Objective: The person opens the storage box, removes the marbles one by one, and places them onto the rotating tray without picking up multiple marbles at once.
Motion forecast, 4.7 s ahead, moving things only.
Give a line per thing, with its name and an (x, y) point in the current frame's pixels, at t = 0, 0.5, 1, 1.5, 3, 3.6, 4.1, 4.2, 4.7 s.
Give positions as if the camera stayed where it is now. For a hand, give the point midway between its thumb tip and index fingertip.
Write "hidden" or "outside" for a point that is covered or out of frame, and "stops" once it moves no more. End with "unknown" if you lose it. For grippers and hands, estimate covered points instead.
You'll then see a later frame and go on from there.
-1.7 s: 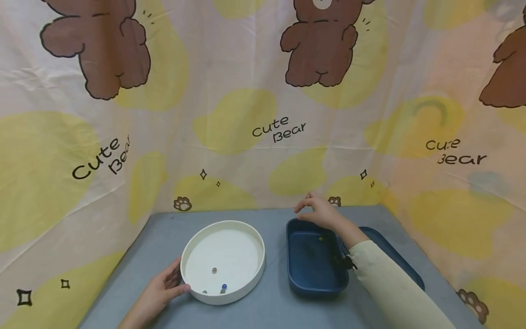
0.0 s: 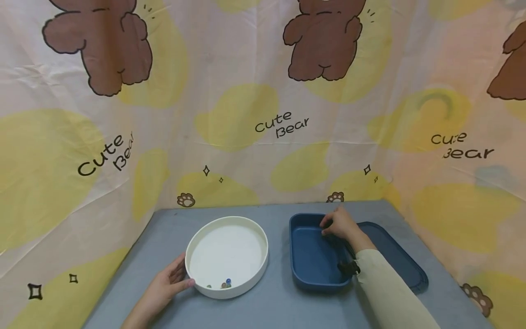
yellow glass marble: (323, 235) (323, 235) (324, 236) (321, 231) (309, 220) (278, 223) (252, 228) (246, 229) (227, 235)
right hand: (319, 231) (319, 234) (320, 236) (318, 232) (305, 216) (275, 218) (252, 225) (247, 226) (231, 230)

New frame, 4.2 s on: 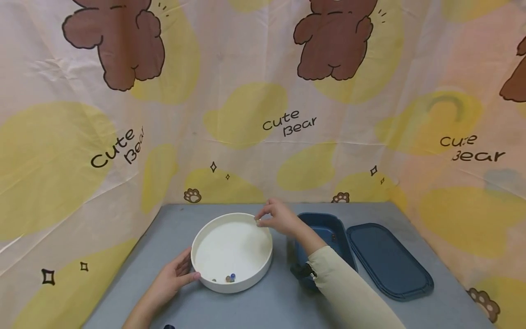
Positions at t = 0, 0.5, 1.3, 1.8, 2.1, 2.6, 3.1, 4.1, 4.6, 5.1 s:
yellow glass marble: (256, 221) (240, 225) (241, 274) stops
right hand: (253, 223) (237, 226) (254, 217) (295, 209) (309, 212) (323, 217) (331, 231) (330, 241) stops

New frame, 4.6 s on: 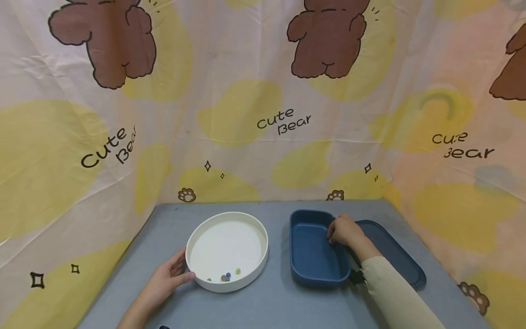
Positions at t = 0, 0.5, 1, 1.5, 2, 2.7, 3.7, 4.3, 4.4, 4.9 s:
brownish glass marble: (331, 241) (331, 240) (330, 233) (332, 225) (312, 216) (272, 216) (234, 225) (233, 273) stops
right hand: (328, 242) (326, 240) (326, 235) (328, 226) (308, 217) (269, 218) (230, 226) (234, 224) (238, 221) (272, 211)

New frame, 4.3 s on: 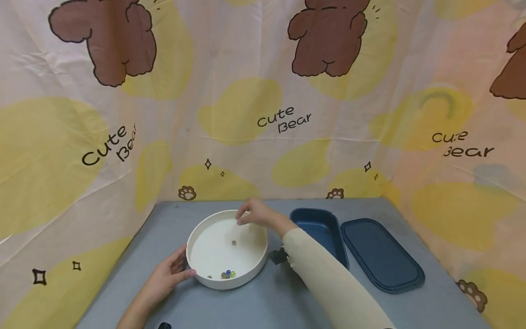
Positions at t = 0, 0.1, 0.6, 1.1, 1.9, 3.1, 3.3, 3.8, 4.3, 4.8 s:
amber glass marble: hidden hidden hidden hidden hidden hidden hidden (329, 236) (330, 236) (326, 224)
right hand: (234, 222) (238, 219) (272, 209) (296, 210) (321, 217) (321, 230) (321, 232) (324, 234) (326, 236) (323, 225)

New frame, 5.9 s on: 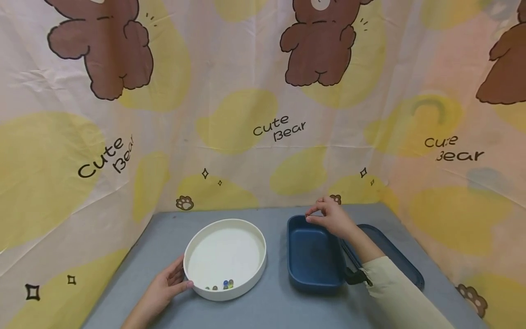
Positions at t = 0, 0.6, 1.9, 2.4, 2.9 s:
amber glass marble: (307, 217) (275, 221) (228, 232) (226, 258) (226, 258)
right hand: (304, 219) (272, 222) (225, 234) (230, 231) (256, 228)

